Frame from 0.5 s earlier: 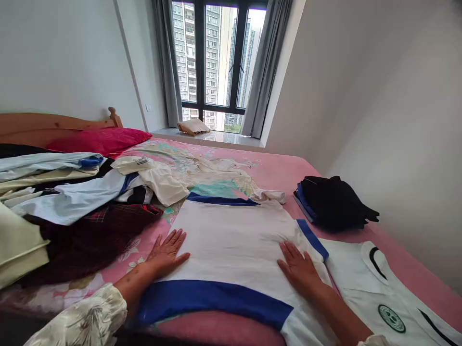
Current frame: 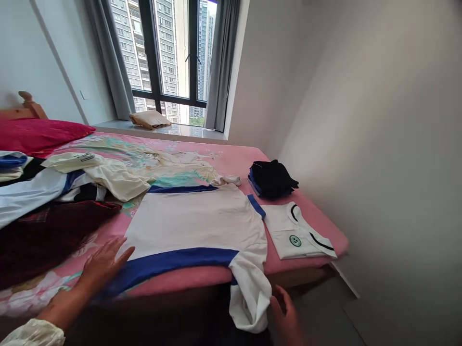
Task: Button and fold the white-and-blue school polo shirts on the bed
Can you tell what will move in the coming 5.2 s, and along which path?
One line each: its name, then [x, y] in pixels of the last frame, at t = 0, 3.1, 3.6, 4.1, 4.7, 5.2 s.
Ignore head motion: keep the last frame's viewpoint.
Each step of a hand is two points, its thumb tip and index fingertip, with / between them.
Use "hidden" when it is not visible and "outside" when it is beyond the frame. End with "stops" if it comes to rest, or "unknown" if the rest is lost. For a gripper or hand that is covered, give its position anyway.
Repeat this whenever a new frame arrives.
white long-sleeved shirt with blue trim: [199, 229] [186, 213] [196, 215] [195, 217] [194, 214] [194, 213]
right hand: [271, 295]/[273, 287] [258, 227]/[258, 226] [256, 229]/[258, 228] [255, 227]/[259, 231] [204, 240]/[199, 231] [224, 239]/[223, 226]

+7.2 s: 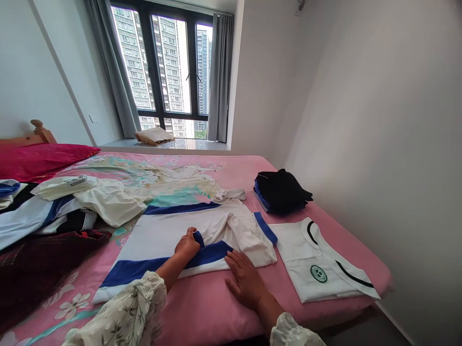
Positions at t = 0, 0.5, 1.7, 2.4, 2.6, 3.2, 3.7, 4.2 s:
white long-sleeved shirt with blue trim: [199, 231] [208, 235] [202, 244] [204, 243] [204, 246] [204, 241] [203, 239] [199, 240]
left hand: [196, 247]/[197, 233] [202, 211]/[201, 206] [108, 308]/[128, 288] [116, 288]/[127, 278] [120, 285]/[130, 274] [129, 252]/[133, 247] [136, 260]/[140, 253] [135, 241]/[137, 235]

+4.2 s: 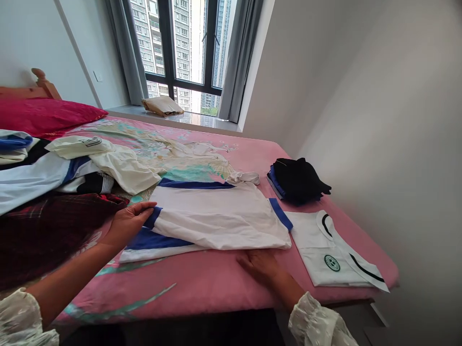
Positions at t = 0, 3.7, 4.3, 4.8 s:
white long-sleeved shirt with blue trim: [213, 216] [211, 215] [221, 214] [224, 216]
left hand: [157, 209]/[156, 204] [171, 235]/[176, 222] [219, 211]/[219, 210] [240, 206]/[237, 210]

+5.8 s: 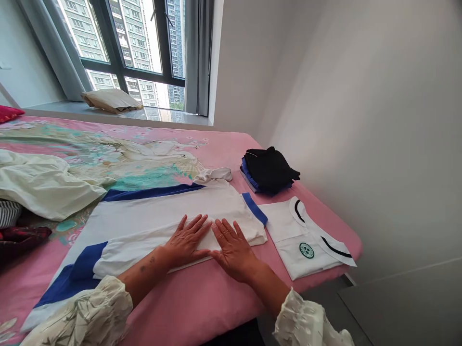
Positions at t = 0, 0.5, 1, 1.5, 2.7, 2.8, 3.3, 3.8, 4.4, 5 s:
white long-sleeved shirt with blue trim: [177, 219] [178, 230] [174, 234] [171, 233] [172, 231] [171, 232] [163, 238] [168, 236] [177, 238] [176, 238]
left hand: [206, 253]/[209, 224] [110, 280]/[119, 247] [72, 290]/[96, 274] [71, 284]/[99, 266] [116, 200]/[130, 192] [117, 199]/[126, 194] [113, 195]/[115, 194] [143, 211]/[149, 202] [114, 202]/[120, 199] [108, 202]/[116, 200]
right hand: [217, 250]/[219, 225] [212, 248]/[211, 227] [211, 253]/[209, 232] [207, 250]/[207, 232] [183, 213]/[178, 209] [178, 211]/[175, 205] [190, 187]/[191, 187] [187, 188]/[186, 185] [231, 176]/[230, 172] [228, 176]/[228, 174]

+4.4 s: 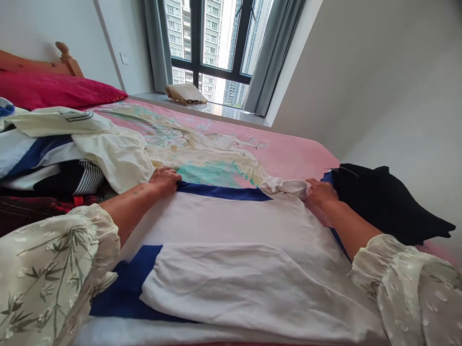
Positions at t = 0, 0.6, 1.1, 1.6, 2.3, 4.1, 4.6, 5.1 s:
white long-sleeved shirt with blue trim: [230, 250] [228, 250] [232, 260] [228, 273] [224, 257] stops
left hand: [176, 184]/[181, 183] [172, 184]/[178, 183] [164, 185]/[170, 188] [145, 231]/[151, 234] unknown
right hand: [311, 190]/[308, 182] [304, 187]/[303, 185] [417, 154]/[410, 156] outside [316, 226]/[312, 232] [309, 235]/[302, 223] [322, 215]/[315, 212] [319, 214]/[322, 213]

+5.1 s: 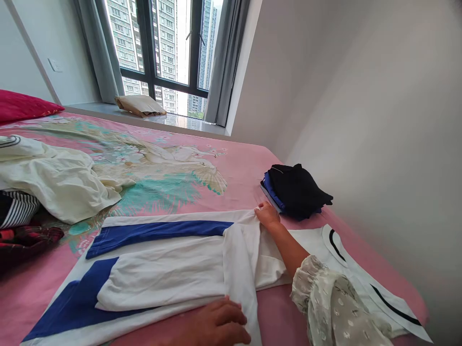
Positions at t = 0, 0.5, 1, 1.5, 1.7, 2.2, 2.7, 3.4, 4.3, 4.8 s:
white long-sleeved shirt with blue trim: [184, 262] [195, 264] [193, 268] [189, 269] [186, 271] [194, 267] [194, 264] [200, 278] [207, 277] [202, 285]
right hand: [258, 208]/[261, 207] [243, 219]/[243, 216] [225, 220]/[227, 210] [197, 239]/[193, 238] [198, 235]/[199, 240] [183, 236]/[188, 222] [281, 308]/[280, 295] outside/[277, 329] outside outside

